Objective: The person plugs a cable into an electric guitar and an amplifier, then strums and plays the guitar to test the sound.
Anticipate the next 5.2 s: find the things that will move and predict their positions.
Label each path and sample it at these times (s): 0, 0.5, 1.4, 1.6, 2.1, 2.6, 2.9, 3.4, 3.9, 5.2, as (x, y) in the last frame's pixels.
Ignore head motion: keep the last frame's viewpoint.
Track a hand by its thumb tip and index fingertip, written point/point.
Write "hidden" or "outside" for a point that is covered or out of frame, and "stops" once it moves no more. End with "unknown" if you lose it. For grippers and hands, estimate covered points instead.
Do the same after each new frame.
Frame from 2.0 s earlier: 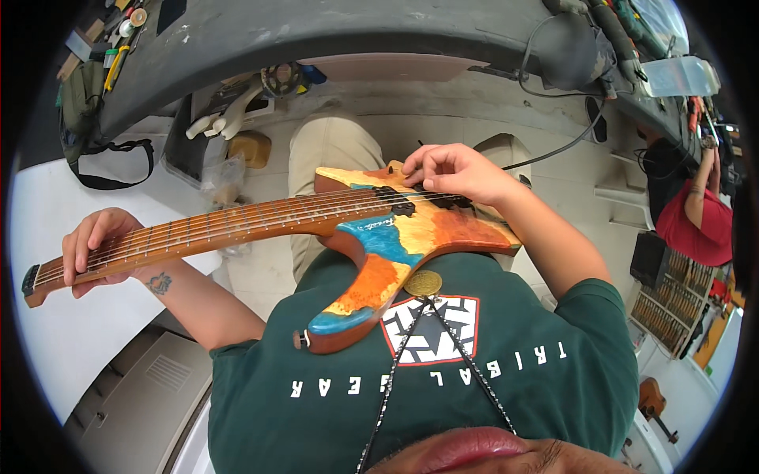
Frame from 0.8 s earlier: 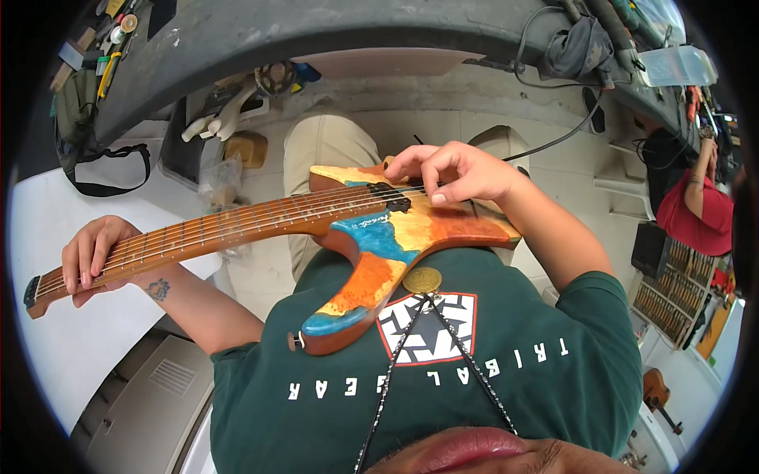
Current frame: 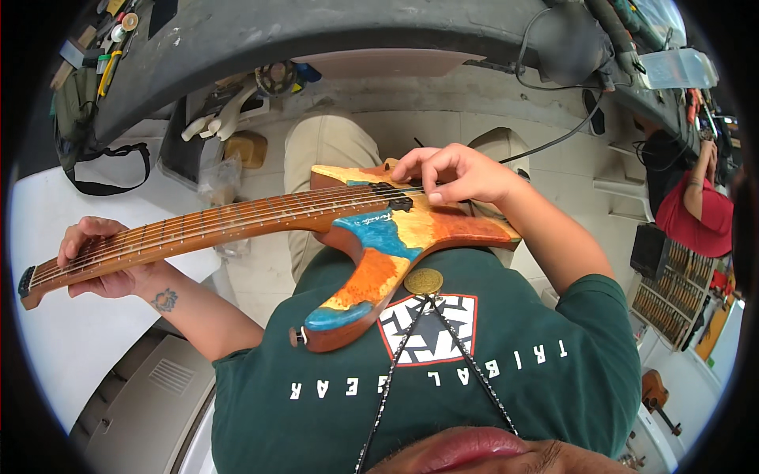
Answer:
orange and blue headless electric guitar: (358, 224) (356, 228) (405, 158) (425, 159) (405, 166) (410, 156) (405, 139) (414, 142) (418, 134) (434, 127)
left hand: (76, 298)/(67, 268) (100, 312)/(87, 265) (309, 126)/(316, 119) (309, 130)/(299, 116) (270, 162)/(266, 145) (262, 146)/(258, 133) (260, 138)/(259, 126) (264, 136)/(264, 126) (266, 128)/(266, 120) (280, 119)/(280, 114)
right hand: (427, 193)/(432, 194) (406, 141)/(409, 141) unknown

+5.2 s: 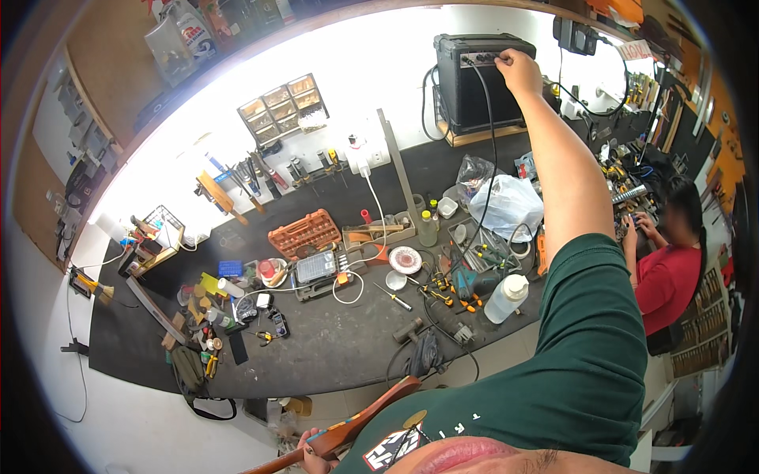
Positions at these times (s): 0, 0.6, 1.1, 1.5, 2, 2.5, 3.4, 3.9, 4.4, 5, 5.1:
orange and blue headless electric guitar: (352, 425) (352, 425) (353, 423) (351, 424) (349, 425) (349, 425) (345, 426) (337, 441) (349, 459) (359, 458) (351, 462)
left hand: (306, 432)/(307, 426) (306, 431)/(307, 425) (305, 430)/(306, 424) (304, 432)/(306, 426) (304, 433)/(305, 427) (302, 433)/(304, 428) (300, 436)/(301, 430) (309, 439)/(311, 428) (331, 457)/(331, 445) (286, 473)/(287, 461) outside/(266, 464)
right hand: (496, 59)/(502, 56) (507, 57)/(511, 54) (488, 61)/(492, 54) (487, 60)/(491, 55) (484, 63)/(487, 55) (483, 60)/(487, 54) (516, 54)/(519, 56) (380, 399)/(381, 396) (371, 438)/(374, 436) (389, 425)/(390, 426) (387, 429)/(391, 430)

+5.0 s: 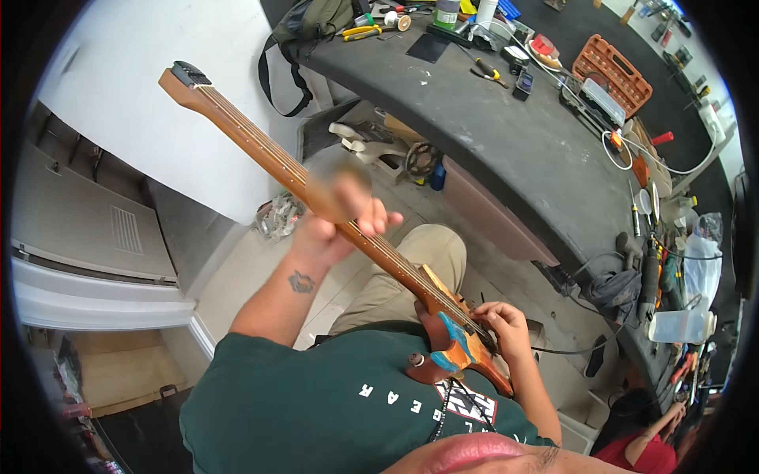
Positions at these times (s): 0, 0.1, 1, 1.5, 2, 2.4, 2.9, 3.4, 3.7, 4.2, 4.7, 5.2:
orange and blue headless electric guitar: (446, 326) (447, 324) (456, 314) (458, 315) (451, 313) (449, 309) (452, 307) (441, 299) (425, 280) (459, 284) (512, 295) (561, 292)
left hand: (322, 230)/(354, 210) (273, 190)/(312, 167) (251, 136)/(277, 129) (259, 139)/(281, 130) (259, 136)/(283, 128) (255, 142)/(282, 126) (263, 135)/(300, 107) (426, 273)/(441, 261) (428, 241)/(427, 254) (434, 235)/(429, 239) (480, 229)/(467, 244) (531, 218)/(515, 240)
right hand: (490, 314)/(485, 316) (492, 319)/(489, 323) (479, 307)/(478, 313) (475, 324)/(479, 330) (470, 316)/(474, 322) (477, 307)/(475, 309) (474, 312)/(477, 319) (476, 318)/(480, 324) (496, 306)/(493, 301) unknown

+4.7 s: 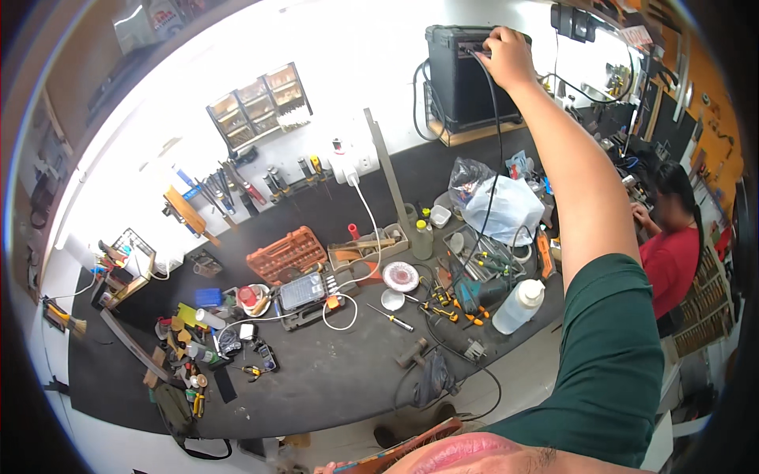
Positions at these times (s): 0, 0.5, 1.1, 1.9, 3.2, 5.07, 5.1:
orange and blue headless electric guitar: (383, 457) (383, 456) (364, 456) (358, 461) outside outside outside
left hand: (334, 463)/(338, 472) (328, 466)/outside (319, 472)/outside (326, 453)/(326, 456) outside outside outside
right hand: (482, 53)/(490, 48) (483, 55)/(484, 46) (497, 42)/(503, 39) (423, 454)/(405, 438) (397, 465)/(403, 465) stops

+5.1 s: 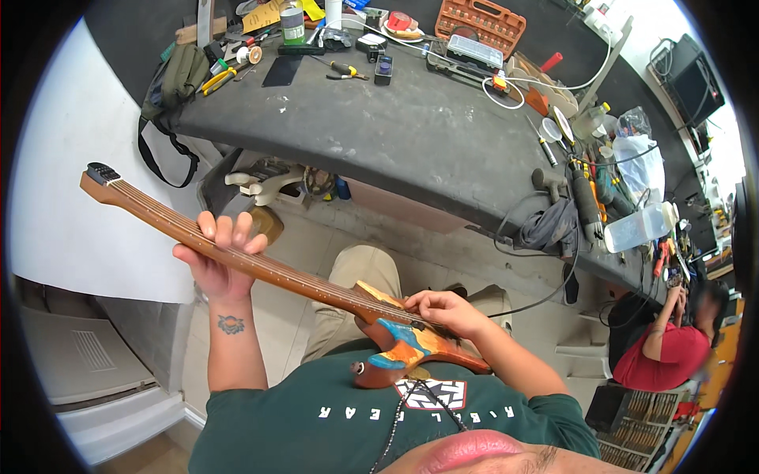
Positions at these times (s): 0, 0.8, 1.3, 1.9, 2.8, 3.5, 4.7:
left hand: (175, 256)/(211, 236) (134, 250)/(140, 209) (132, 245)/(145, 231) (141, 212)/(166, 205) (136, 251)/(150, 228) (168, 263)/(188, 245) (124, 206)/(128, 207)
right hand: (426, 312)/(428, 316) (432, 314)/(431, 317) (425, 316)/(423, 319) (408, 293)/(417, 288) (426, 323)/(431, 326) (430, 311)/(432, 314) (409, 309)/(410, 311)

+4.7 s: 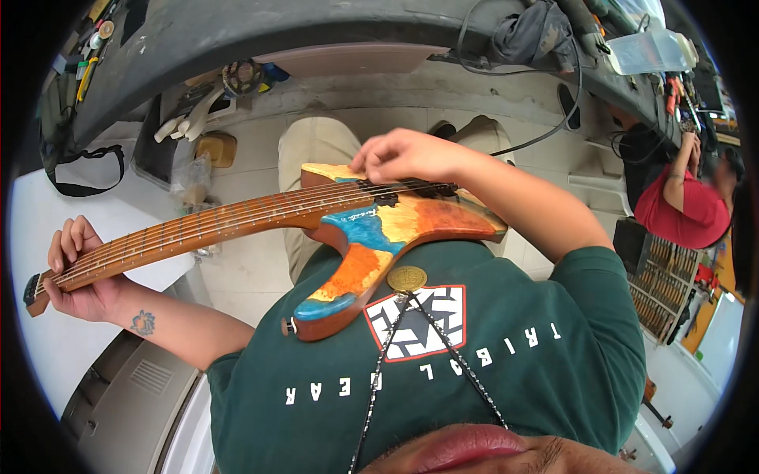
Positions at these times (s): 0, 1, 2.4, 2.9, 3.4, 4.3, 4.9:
orange and blue headless electric guitar: (345, 216) (343, 217) (325, 244) (340, 231) (335, 233) (324, 243) (336, 230)
left hand: (55, 282)/(61, 274) (52, 275)/(60, 269) (60, 267)/(70, 269) (62, 263)/(72, 268) (62, 264)/(70, 267) stops
right hand: (374, 179)/(377, 181) (391, 180)/(387, 179) (408, 185)/(412, 186) (377, 160)/(375, 164) (393, 183)/(394, 184) (410, 186)/(407, 187) (389, 166)/(391, 171)

